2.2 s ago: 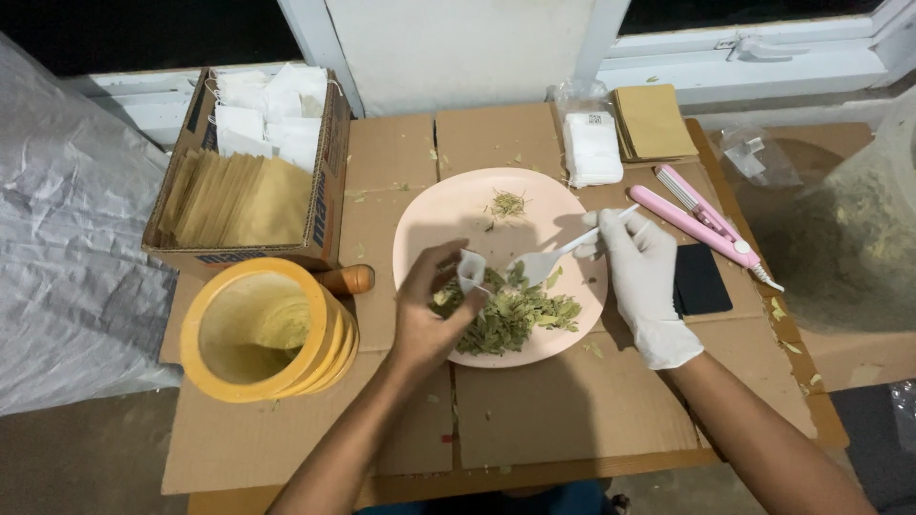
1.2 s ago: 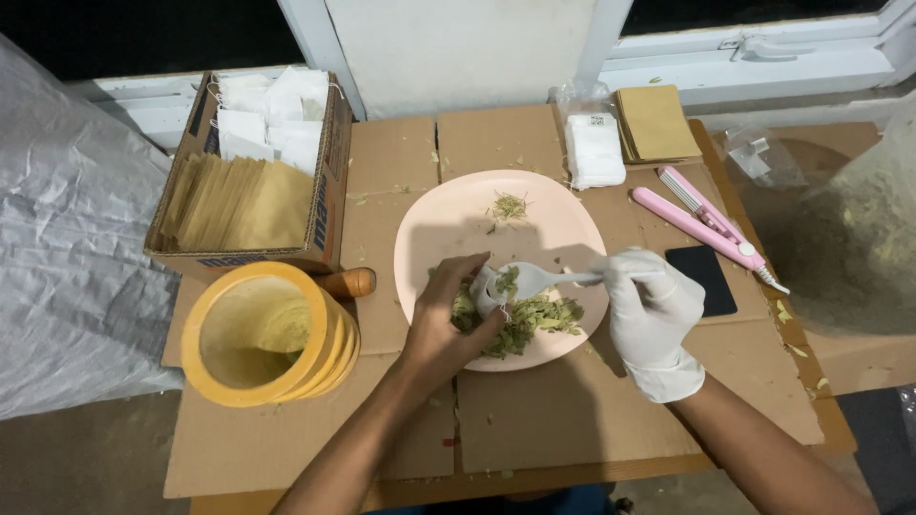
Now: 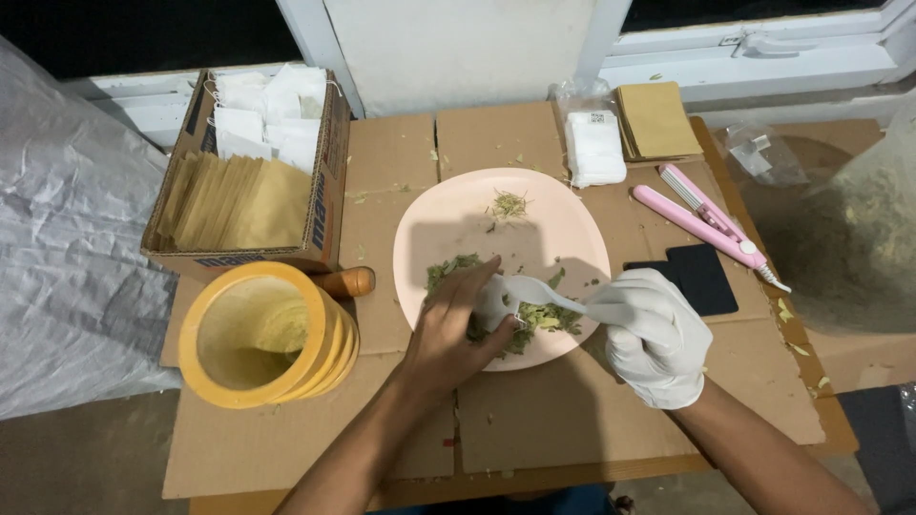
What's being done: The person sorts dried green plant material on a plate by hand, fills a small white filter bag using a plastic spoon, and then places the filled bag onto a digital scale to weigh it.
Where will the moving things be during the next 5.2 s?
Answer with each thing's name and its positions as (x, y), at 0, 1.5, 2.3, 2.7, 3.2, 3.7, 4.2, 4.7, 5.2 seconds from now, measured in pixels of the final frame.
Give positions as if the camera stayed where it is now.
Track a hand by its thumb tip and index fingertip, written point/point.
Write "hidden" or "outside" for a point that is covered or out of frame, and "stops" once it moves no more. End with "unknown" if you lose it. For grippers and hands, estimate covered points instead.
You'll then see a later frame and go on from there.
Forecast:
small white filter bag: (494, 302) (494, 287) (482, 285) (474, 283) (488, 285) (494, 299) (494, 300) (492, 293) (470, 275)
white plastic spoon: (554, 298) (552, 266) (543, 267) (542, 267) (569, 255) (569, 276) (566, 295) (568, 281) (553, 251)
left hand: (509, 317)/(495, 258) (504, 307)/(485, 252) (495, 300)/(470, 249) (490, 297)/(463, 250) (503, 310)/(477, 248) (512, 319)/(496, 254) (511, 317)/(495, 256) (503, 312)/(485, 252) (480, 296)/(454, 245)
right hand: (605, 330)/(597, 311) (573, 230)/(564, 244) (567, 227)/(565, 252) (562, 231)/(558, 254) (621, 212)/(599, 214) (620, 243)/(611, 261) (604, 299)/(603, 300) (626, 293)/(606, 291) (578, 224)/(572, 233)

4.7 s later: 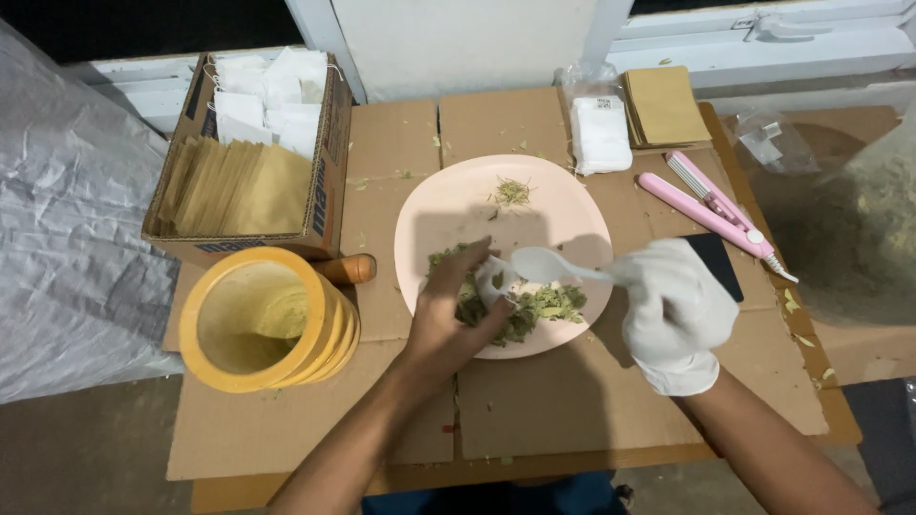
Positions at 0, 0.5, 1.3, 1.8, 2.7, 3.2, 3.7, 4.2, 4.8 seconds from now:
small white filter bag: (492, 280) (471, 263) (477, 264) (464, 261) (465, 263) (466, 265) (459, 260) (482, 270) (490, 277)
white plastic spoon: (570, 269) (555, 239) (548, 245) (547, 247) (544, 252) (544, 253) (546, 251) (570, 240) (570, 249)
left hand: (503, 301)/(486, 239) (480, 284)/(455, 232) (490, 282)/(461, 234) (481, 274)/(445, 230) (483, 278)/(443, 232) (490, 278)/(450, 233) (468, 274)/(437, 229) (492, 295)/(463, 231) (504, 300)/(477, 227)
right hand: (628, 281)/(608, 279) (581, 212)/(574, 221) (575, 216)/(566, 234) (577, 219)/(565, 231) (575, 223)/(561, 236) (575, 223)/(563, 230) (581, 219)/(566, 232) (616, 206)/(595, 205) (619, 218)/(602, 225)

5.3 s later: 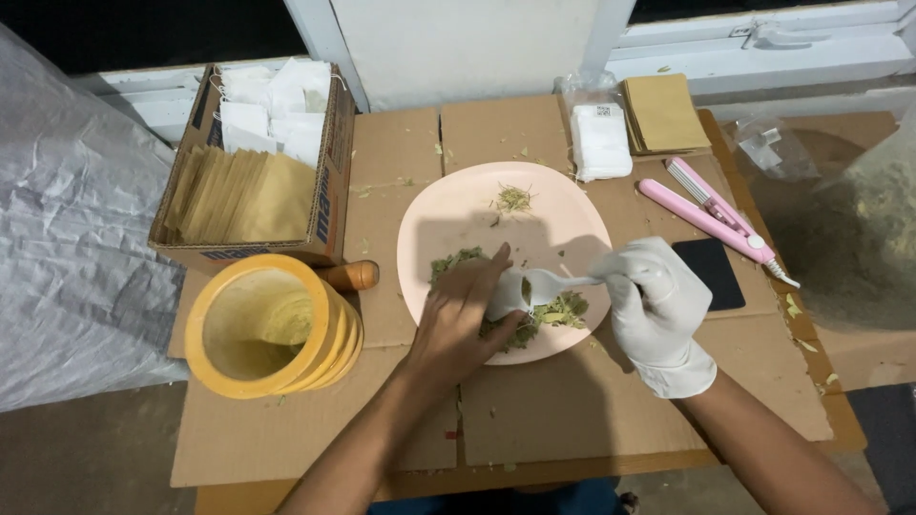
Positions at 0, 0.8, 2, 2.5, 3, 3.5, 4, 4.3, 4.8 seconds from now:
small white filter bag: (504, 295) (491, 287) (474, 286) (475, 287) (470, 282) (474, 283) (468, 276) (467, 268) (476, 272)
white plastic spoon: (564, 283) (571, 273) (535, 261) (540, 259) (549, 251) (538, 254) (539, 248) (545, 243) (559, 237)
left hand: (515, 311)/(503, 243) (490, 299)/(491, 237) (508, 315)/(469, 224) (511, 312)/(470, 223) (505, 313)/(460, 221) (494, 317)/(464, 224) (473, 306)/(457, 223) (482, 291)/(454, 216) (491, 299)/(462, 222)
right hand: (608, 264)/(599, 281) (632, 275)/(614, 278) (556, 232)/(549, 252) (566, 228)/(558, 251) (576, 224)/(563, 241) (560, 226)/(551, 246) (567, 222)/(556, 237) (582, 217)/(567, 226) (608, 206)/(589, 203)

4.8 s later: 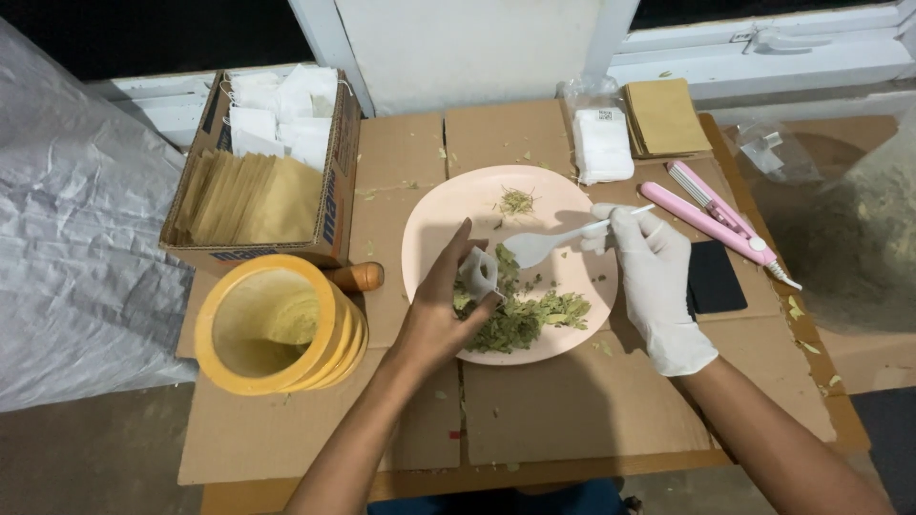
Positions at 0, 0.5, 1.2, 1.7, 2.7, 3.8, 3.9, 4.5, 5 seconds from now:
small white filter bag: (479, 273) (477, 274) (485, 283) (483, 283) (501, 297) (488, 295) (478, 286) (464, 274) (454, 268)
white plastic spoon: (561, 239) (557, 247) (549, 274) (546, 278) (549, 290) (585, 263) (577, 256) (535, 266) (526, 313)
left hand: (494, 300)/(466, 224) (498, 300)/(464, 222) (501, 302)/(475, 228) (495, 304)/(469, 228) (497, 316)/(502, 244) (477, 297)/(499, 253) (477, 286)/(490, 247) (436, 249)/(466, 224) (453, 259)/(456, 225)
right hand: (609, 208)/(591, 205) (604, 229)/(590, 229) (589, 280)/(585, 278) (581, 297)/(579, 284) (584, 269)/(580, 283) (645, 236)/(617, 243) (630, 227)/(612, 244) (535, 280)/(530, 273) (515, 399)/(526, 344)

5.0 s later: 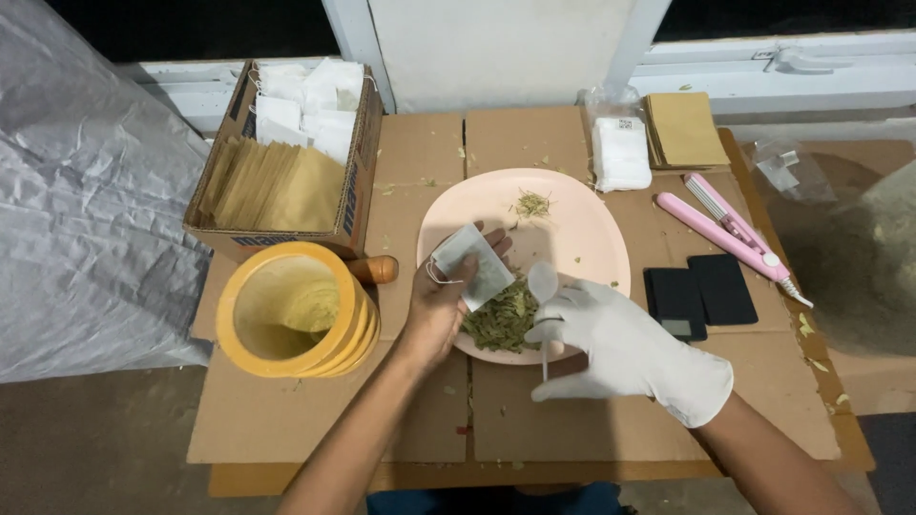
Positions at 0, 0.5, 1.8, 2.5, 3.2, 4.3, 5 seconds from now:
small white filter bag: (474, 266) (497, 285) (503, 283) (506, 284) (629, 249) (685, 251) (676, 266)
black digital pocket scale: (674, 303) (674, 303) (674, 303) (656, 296) stops
left hand: (474, 257)/(478, 224) (481, 280)/(494, 264) (489, 273)/(488, 290) (496, 278)/(497, 295) (615, 245)/(607, 241) (662, 252)/(653, 229) (657, 270)/(647, 257)
right hand: (528, 399)/(542, 345) (535, 314)/(543, 279) (713, 366)/(702, 327) (648, 337)/(684, 296) (603, 267)/(600, 257) (710, 234)/(704, 208) (702, 247)/(691, 229)

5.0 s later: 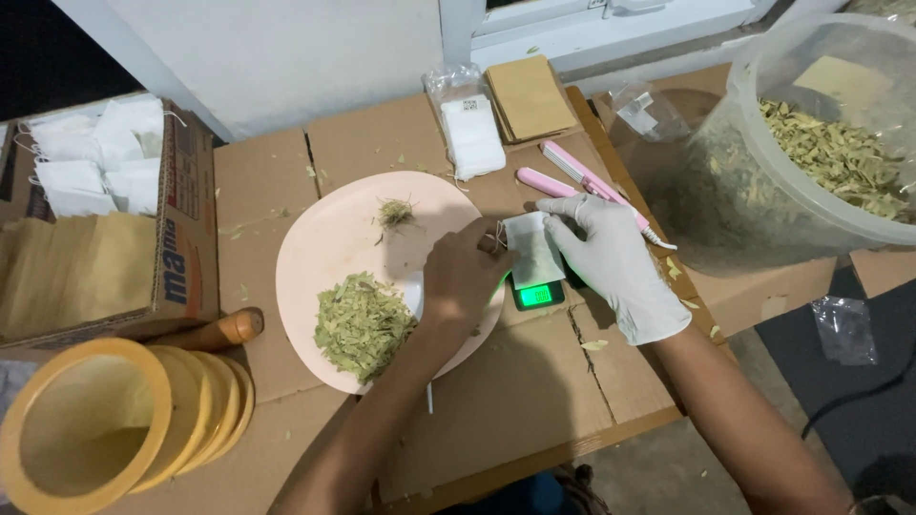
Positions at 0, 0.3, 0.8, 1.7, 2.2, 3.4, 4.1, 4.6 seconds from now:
small white filter bag: (532, 249) (531, 251) (529, 254) (529, 255) (529, 255) (530, 236) (455, 287) (189, 256)
left hand: (516, 257)/(506, 244) (516, 257)/(504, 236) (518, 260)/(497, 226) (503, 233)/(499, 219) (508, 237)/(497, 226) (517, 224)/(517, 224) (449, 306)/(439, 311) (197, 305)/(191, 305)
right hand: (551, 224)/(537, 208) (548, 227)/(537, 211) (548, 222)/(538, 203) (544, 202)/(530, 189) (536, 210)/(529, 192) (532, 209)/(527, 196) (462, 269)/(470, 263) (223, 289)/(233, 276)

